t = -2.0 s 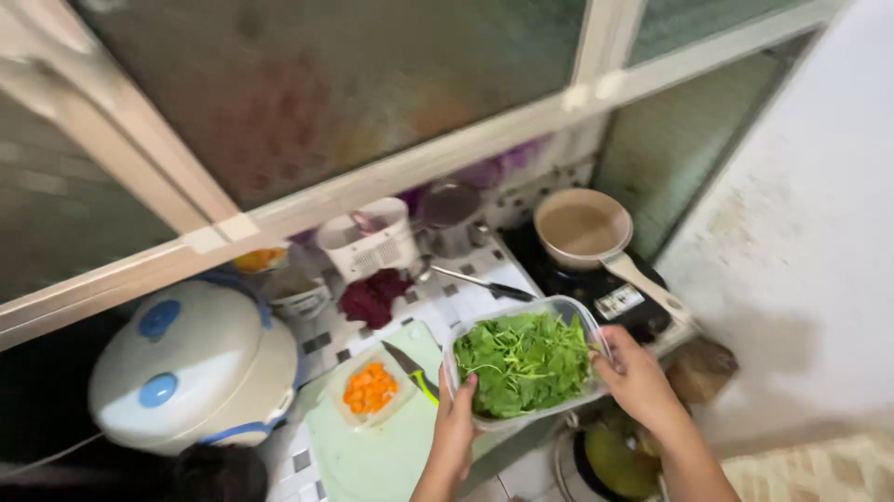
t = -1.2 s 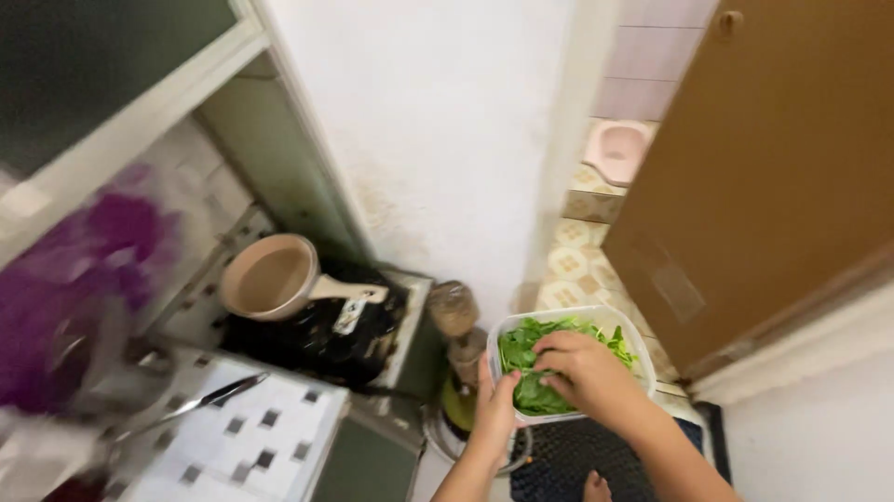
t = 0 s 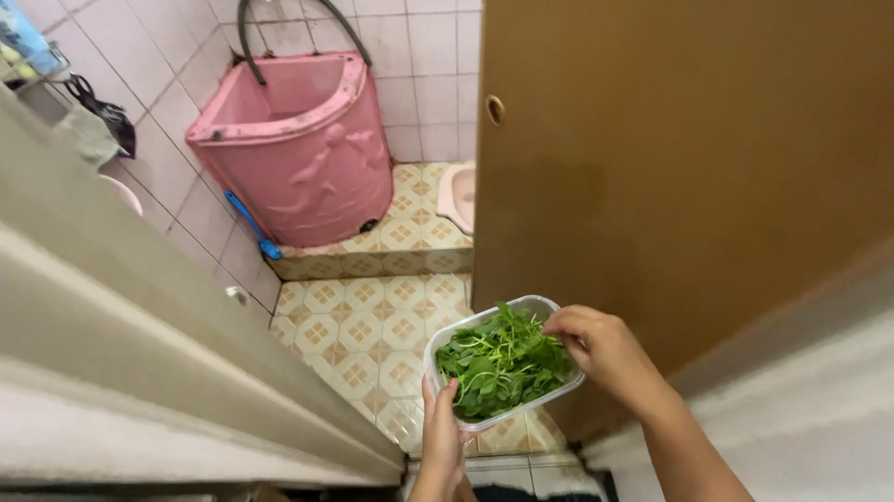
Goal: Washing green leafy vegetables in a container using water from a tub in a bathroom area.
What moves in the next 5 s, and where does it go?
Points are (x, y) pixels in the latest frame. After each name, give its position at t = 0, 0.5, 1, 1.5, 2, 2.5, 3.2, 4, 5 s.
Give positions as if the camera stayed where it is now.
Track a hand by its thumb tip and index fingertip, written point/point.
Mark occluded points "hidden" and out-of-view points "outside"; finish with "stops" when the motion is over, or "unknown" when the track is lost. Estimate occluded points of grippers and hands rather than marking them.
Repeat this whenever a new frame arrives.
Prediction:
clear plastic container: (503, 364) (415, 285) (364, 254) (313, 198) (259, 140) (275, 179) (260, 170) (244, 153) (242, 139)
green leafy vegetables: (503, 364) (411, 281) (360, 244) (314, 200) (259, 143) (275, 181) (261, 172) (244, 155) (250, 142)
blue water dipper: hidden hidden (279, 130) (279, 130) (279, 130) (279, 130) (290, 115) (230, 57) (193, 32)
left hand: (453, 382)/(439, 360) (384, 314)/(367, 308) (345, 273)/(331, 286) (294, 212)/(286, 224) (245, 158)/(237, 166) (262, 195)/(247, 205) (249, 185)/(240, 193) (226, 168)/(221, 179) (252, 153)/(246, 146)
right hand: (562, 346)/(545, 336) (446, 261)/(439, 254) (371, 206)/(364, 201) (337, 169)/(332, 166) (320, 131)/(319, 127) (327, 179)/(333, 184) (336, 153)/(341, 155) (294, 115)/(297, 117) (262, 109)/(263, 102)

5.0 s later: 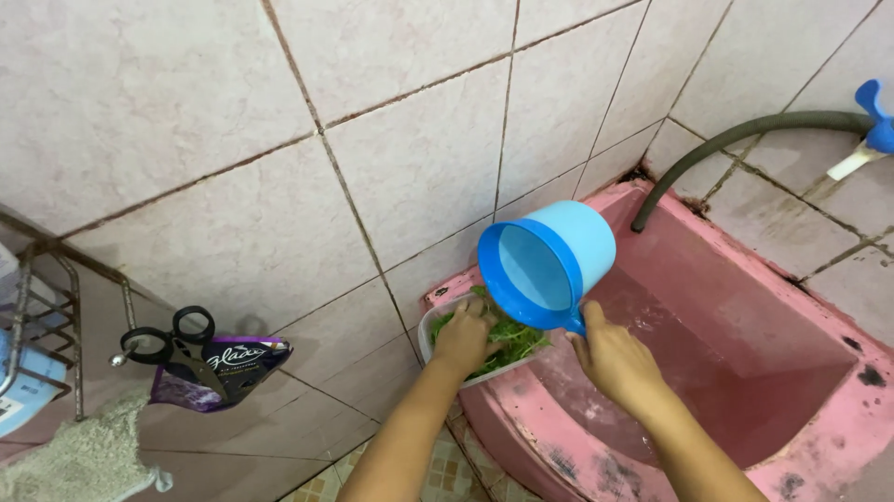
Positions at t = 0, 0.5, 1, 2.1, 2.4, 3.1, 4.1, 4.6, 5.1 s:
blue water dipper: (548, 265) (554, 267) (543, 271) (623, 363) (630, 300) (549, 281) (546, 268) (606, 341) (594, 358)
left hand: (492, 341)/(496, 318) (491, 335)/(510, 324) (485, 337)/(502, 330) (465, 363)/(499, 324) (463, 339)/(485, 324) (486, 328)/(489, 310) (486, 339)/(497, 321) (484, 348)/(486, 316) (469, 352)/(485, 329)
right hand: (570, 335)/(587, 318) (574, 341)/(589, 322) (567, 347)/(581, 326) (644, 408)/(637, 396) (651, 372)/(652, 368) (574, 352)/(576, 325) (573, 343)/(576, 317) (618, 366)/(617, 350) (510, 356)/(485, 324)

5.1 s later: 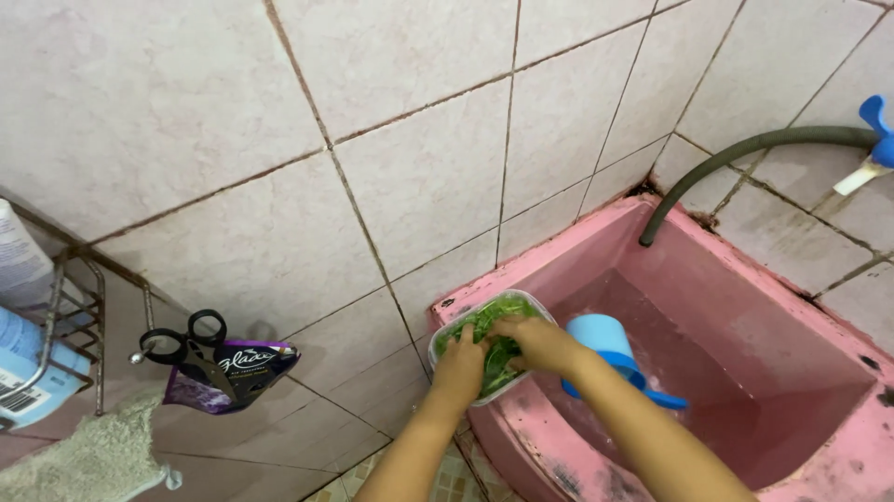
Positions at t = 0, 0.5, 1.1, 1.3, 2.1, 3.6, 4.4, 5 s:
left hand: (474, 363)/(491, 340) (469, 347)/(470, 321) (466, 369)/(459, 340) (452, 353)/(455, 343) (474, 361)/(470, 333) (474, 345)/(475, 319) (469, 358)/(472, 332) (467, 348)/(472, 342)
right hand: (515, 367)/(490, 335) (510, 333)/(482, 322) (503, 334)/(478, 331) (512, 333)/(494, 325) (512, 355)/(474, 323) (509, 329)/(487, 310) (503, 336)/(475, 320) (512, 341)/(490, 334)

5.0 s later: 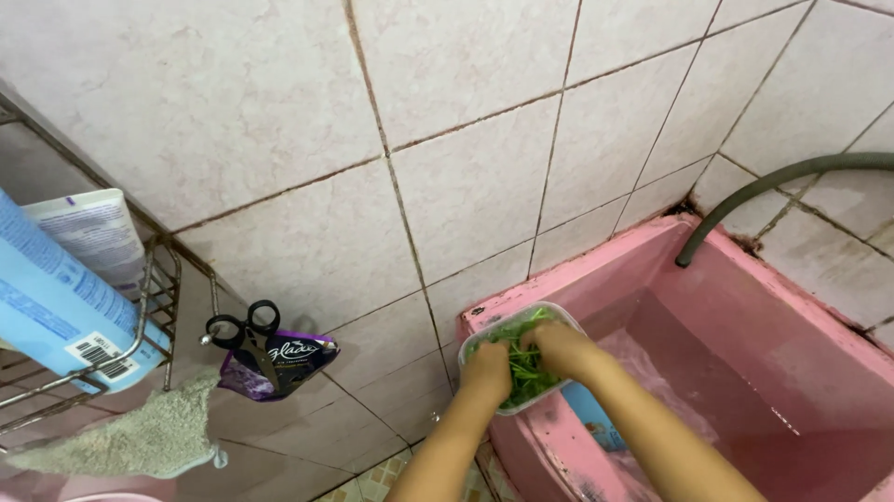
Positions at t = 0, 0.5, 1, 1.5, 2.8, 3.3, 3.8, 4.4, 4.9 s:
green leafy vegetables: (524, 361) (524, 355) (528, 356) (526, 360) (533, 341) (531, 339) (529, 346) (526, 339) (517, 345)
left hand: (498, 360)/(503, 354) (501, 355)/(503, 357) (504, 352)/(507, 356) (485, 345)/(494, 331) (461, 341)/(461, 335) (483, 375)/(462, 339) (491, 374)/(465, 347) (485, 366)/(470, 354) (469, 354)/(459, 345)
right hand: (544, 356)/(522, 347) (550, 355)/(532, 345) (533, 362)/(513, 349) (522, 379)/(502, 361) (508, 371)/(485, 360) (495, 368)/(487, 367) (508, 357)/(480, 348) (508, 359)/(486, 359) (569, 320)/(554, 325)

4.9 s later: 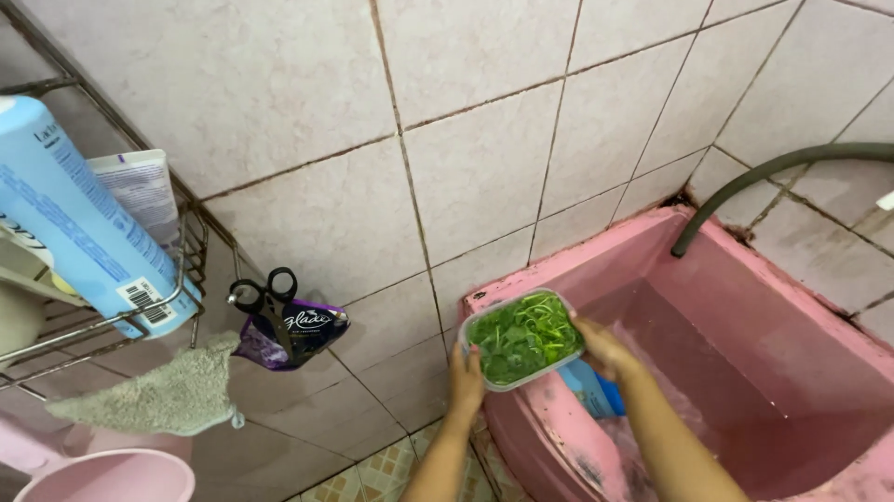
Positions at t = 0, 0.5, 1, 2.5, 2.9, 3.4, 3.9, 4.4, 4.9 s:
clear plastic container: (522, 340) (481, 362) (460, 377) (441, 380) (439, 378) (438, 375) (434, 371) stops
green leafy vegetables: (522, 339) (482, 360) (466, 373) (450, 374) (449, 372) (448, 368) (444, 366) (435, 367) (435, 362)
left hand: (475, 347)/(465, 339) (407, 351)/(410, 344) (452, 384)/(393, 344) (460, 386)/(400, 355) (462, 381)/(402, 352) (463, 377)/(405, 347) (462, 379)/(413, 341) (453, 379)/(406, 343) (454, 371)/(405, 340)
right hand: (573, 314)/(559, 320) (541, 342)/(526, 330) (516, 361)/(505, 339) (482, 356)/(479, 328) (476, 355)/(474, 323) (468, 354)/(464, 320) (464, 355)/(459, 319) (450, 361)/(441, 320) (444, 358)/(436, 316)

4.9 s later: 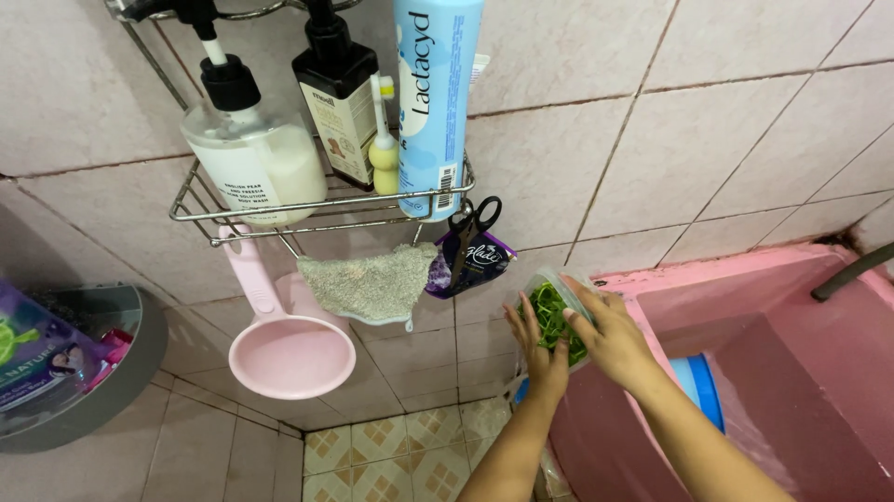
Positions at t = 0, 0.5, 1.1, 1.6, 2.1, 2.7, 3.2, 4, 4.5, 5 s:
clear plastic container: (556, 319) (551, 313) (546, 307) (547, 301) (582, 306) (655, 315) (636, 329) (635, 339) (628, 345) (625, 344)
green leafy vegetables: (553, 319) (544, 316) (535, 313) (534, 307) (581, 305) (653, 316) (651, 334) (641, 342) (625, 343) (625, 344)
blue water dipper: (697, 390) (697, 390) (697, 390) (697, 390) (697, 390) (697, 390) (697, 390) (697, 390) (697, 390) (666, 376)
left hand: (570, 331)/(519, 295) (557, 327)/(512, 294) (552, 330)/(515, 295) (554, 325)/(521, 293) (596, 322)/(547, 275) (607, 285)/(621, 264) (624, 356)/(650, 304) (624, 348)/(646, 310) (615, 321)/(619, 296) (605, 328)/(624, 309)
right hand: (568, 315)/(567, 276) (554, 312)/(551, 273) (543, 316)/(539, 275) (541, 314)/(536, 274) (617, 305)/(614, 273) (721, 335)/(706, 313) (697, 332)/(684, 317) (743, 392)/(739, 388) (702, 407)/(693, 411) (673, 398)/(663, 405)

